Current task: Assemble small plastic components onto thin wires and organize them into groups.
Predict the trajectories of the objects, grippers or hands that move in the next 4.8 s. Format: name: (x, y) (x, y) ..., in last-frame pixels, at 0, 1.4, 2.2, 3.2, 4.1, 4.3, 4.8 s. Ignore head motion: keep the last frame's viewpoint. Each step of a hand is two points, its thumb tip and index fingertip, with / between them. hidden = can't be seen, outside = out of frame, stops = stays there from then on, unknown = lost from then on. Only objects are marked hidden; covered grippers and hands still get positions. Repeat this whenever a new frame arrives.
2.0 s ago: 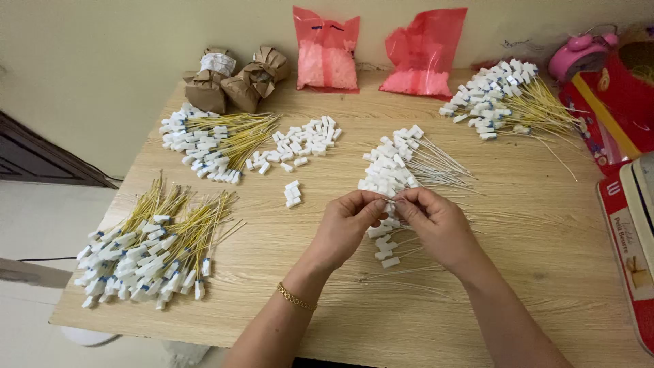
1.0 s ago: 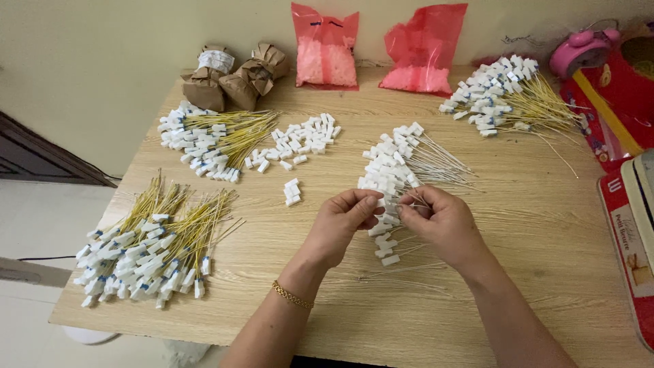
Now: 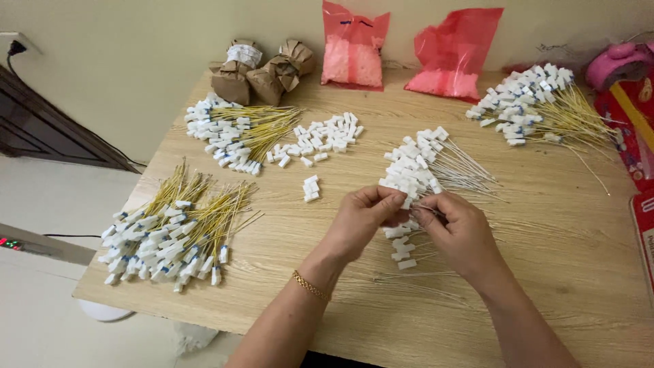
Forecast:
white plastic connector: hidden (408, 194) (411, 208) (403, 200) (404, 202) (401, 203) (366, 212)
thin white wires: (426, 209) (435, 199) (428, 204) (421, 204) (419, 206) (417, 206) (432, 189)
left hand: (400, 197)/(400, 197) (400, 192)/(408, 180) (404, 200)/(408, 197) (394, 197)/(399, 188) (397, 200)/(401, 192) (392, 202)/(394, 193) (308, 194)/(304, 190)
right hand: (418, 214)/(416, 213) (437, 202)/(436, 187) (430, 202)/(422, 199) (423, 208)/(419, 205) (411, 207)/(412, 212) (407, 207)/(407, 213) (437, 196)/(428, 190)

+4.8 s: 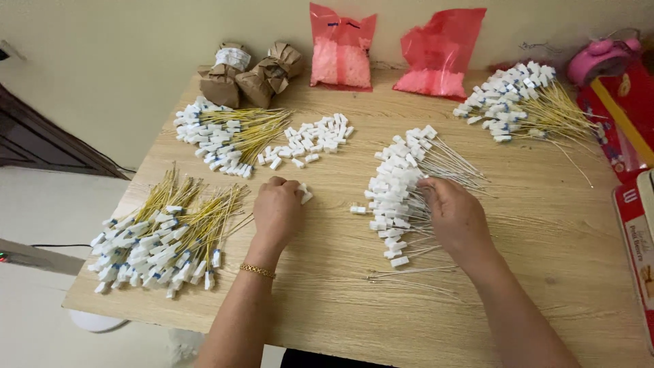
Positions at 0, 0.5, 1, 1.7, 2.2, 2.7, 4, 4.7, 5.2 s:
white plastic connector: (302, 188) (349, 185) (393, 198) (393, 199) (398, 200) (360, 213) hidden hidden hidden
white plastic connector: hidden hidden (311, 192) (311, 192) (311, 192) hidden (364, 204) (391, 218) (390, 214)
thin white wires: (423, 186) (417, 195) (416, 200) (413, 201) (413, 201) (415, 210) (403, 228) (411, 224) (414, 217)
left hand: (302, 195)/(297, 191) (355, 192)/(356, 182) (387, 199)/(390, 191) (383, 197)/(388, 189) (388, 199)/(391, 191) (357, 193)/(357, 172) (360, 208)/(369, 200) (389, 217)/(389, 216) (386, 211)/(389, 210)
right hand: (428, 192)/(419, 186) (415, 199)/(411, 198) (416, 205)/(411, 204) (412, 202)/(409, 204) (412, 200)/(411, 206) (421, 217)/(414, 205) (407, 235)/(400, 226) (404, 231)/(402, 224) (404, 225)/(401, 216)

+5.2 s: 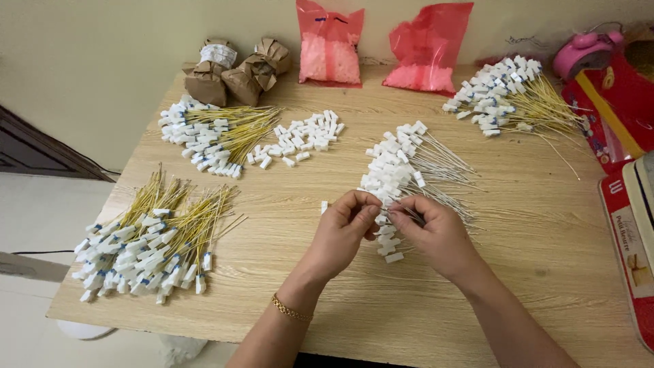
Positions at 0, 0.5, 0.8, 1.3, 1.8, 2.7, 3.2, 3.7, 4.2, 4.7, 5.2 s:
white plastic connector: (324, 206) (324, 206) (324, 206) (324, 206) (341, 200) (360, 193) (386, 206) (374, 203) (383, 207) (384, 206) (349, 205)
thin white wires: (403, 212) (403, 210) (401, 213) (401, 210) (396, 204) (393, 210) (399, 208) (399, 211) (400, 213) (404, 210) (402, 195)
left hand: (375, 206)/(378, 205) (374, 209)/(376, 197) (375, 212)/(379, 199) (378, 209)/(382, 197) (374, 210)/(369, 186) (364, 198)/(360, 184) (382, 207)/(382, 201) (367, 190)/(369, 192) (378, 196)/(374, 202) (378, 194)/(373, 201) (364, 171)/(349, 162)
right hand: (394, 220)/(390, 211) (398, 216)/(393, 214) (394, 219)/(391, 215) (395, 216)/(391, 217) (408, 209)/(400, 208) (393, 216)/(390, 210) (397, 215)/(393, 206) (397, 217)/(397, 211) (394, 218)/(393, 212) (398, 214)/(396, 212) (401, 198)/(401, 205)

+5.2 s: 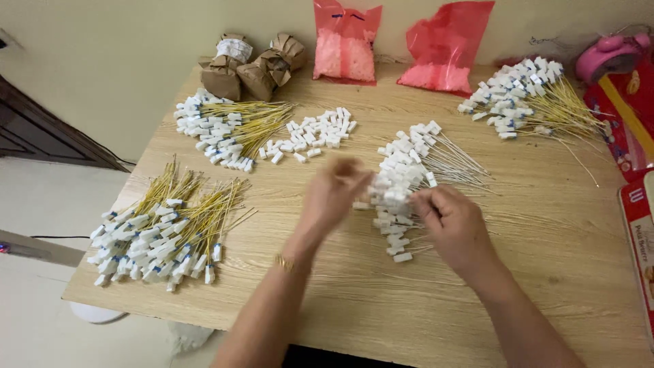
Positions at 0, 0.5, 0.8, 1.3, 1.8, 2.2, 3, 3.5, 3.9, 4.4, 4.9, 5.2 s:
white plastic connector: hidden (291, 157) (312, 171) (395, 209) (390, 206) (393, 208) (396, 205) hidden hidden hidden hidden hidden
white plastic connector: hidden hidden hidden hidden hidden hidden hidden (267, 161) (280, 164) (389, 209) (393, 215) (401, 220)
thin white wires: (415, 198) (431, 198) (421, 204) (417, 214) (422, 214) (414, 214) hidden hidden hidden hidden hidden hidden
thin white wire: hidden hidden hidden hidden hidden hidden hidden (386, 283) (409, 245) (417, 227) (421, 225) (421, 225)
left hand: (377, 173)/(361, 164) (299, 166)/(291, 164) (312, 180)/(313, 170) (390, 215)/(387, 202) (382, 214)/(380, 202) (386, 215)/(384, 202) (394, 213)/(396, 199) (280, 173)/(270, 162) (292, 171)/(291, 164) (388, 211)/(394, 201) (386, 217)/(385, 208) (392, 224)/(391, 214)
right hand: (414, 201)/(414, 208) (431, 202)/(430, 196) (420, 210)/(416, 206) (413, 220)/(409, 217) (417, 221)/(419, 220) (415, 219)/(409, 216) (419, 219)/(418, 204) (388, 282)/(391, 274) (407, 247)/(405, 248) (415, 235)/(413, 228) (421, 229)/(416, 231) (420, 227)/(416, 230)

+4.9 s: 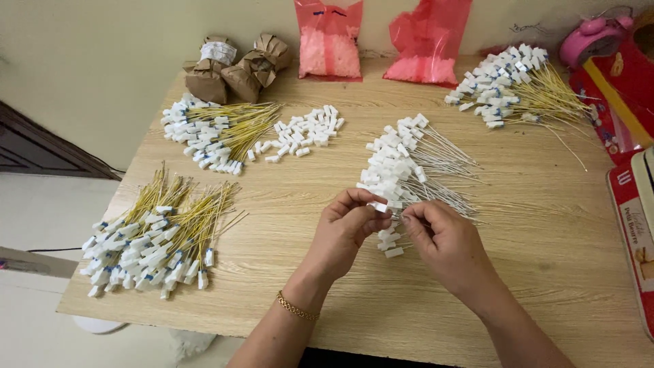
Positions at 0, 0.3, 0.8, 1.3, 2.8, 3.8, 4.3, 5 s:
pile of white wires with connectors: (409, 180) (409, 180) (409, 180) (409, 180) (409, 180) (417, 184) (411, 173) (421, 164)
bunch of loose white connectors: (308, 130) (308, 130) (308, 130) (308, 130) (308, 130) (308, 130) (308, 130) (296, 142)
thin white wire: (407, 216) (407, 215) (405, 210) (401, 217) outside hidden hidden hidden
left hand: (372, 209)/(371, 200) (378, 215)/(377, 205) (377, 211)/(377, 203) (382, 220)/(377, 211) unknown
right hand: (407, 219)/(403, 221) (405, 217)/(402, 221) (407, 217)/(406, 213) (403, 218)/(401, 221) outside (395, 260)/(402, 200) (397, 233)/(402, 184) (301, 166)/(299, 120)

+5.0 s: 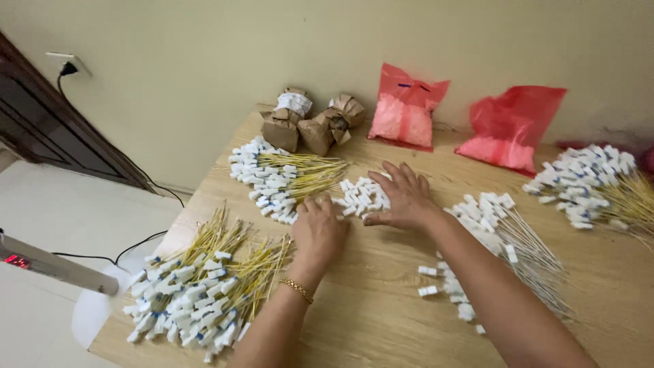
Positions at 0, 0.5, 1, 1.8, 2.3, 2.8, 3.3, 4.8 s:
bunch of loose white connectors: (363, 196) (366, 200) (378, 205) (378, 201) (388, 199) (398, 201) (397, 208) (616, 158)
left hand: (349, 225)/(322, 202) (355, 218)/(351, 207) (369, 226)/(362, 198) (371, 219)/(367, 205) (363, 223)/(361, 206) (359, 214)/(356, 202) (361, 204)/(357, 190) unknown
right hand: (363, 221)/(369, 174) (361, 212)/(364, 192) (371, 232)/(383, 191) (379, 217)/(389, 210) (388, 208)/(394, 199) (405, 183)/(404, 183) (403, 192)/(400, 186) (653, 139)/(643, 143)

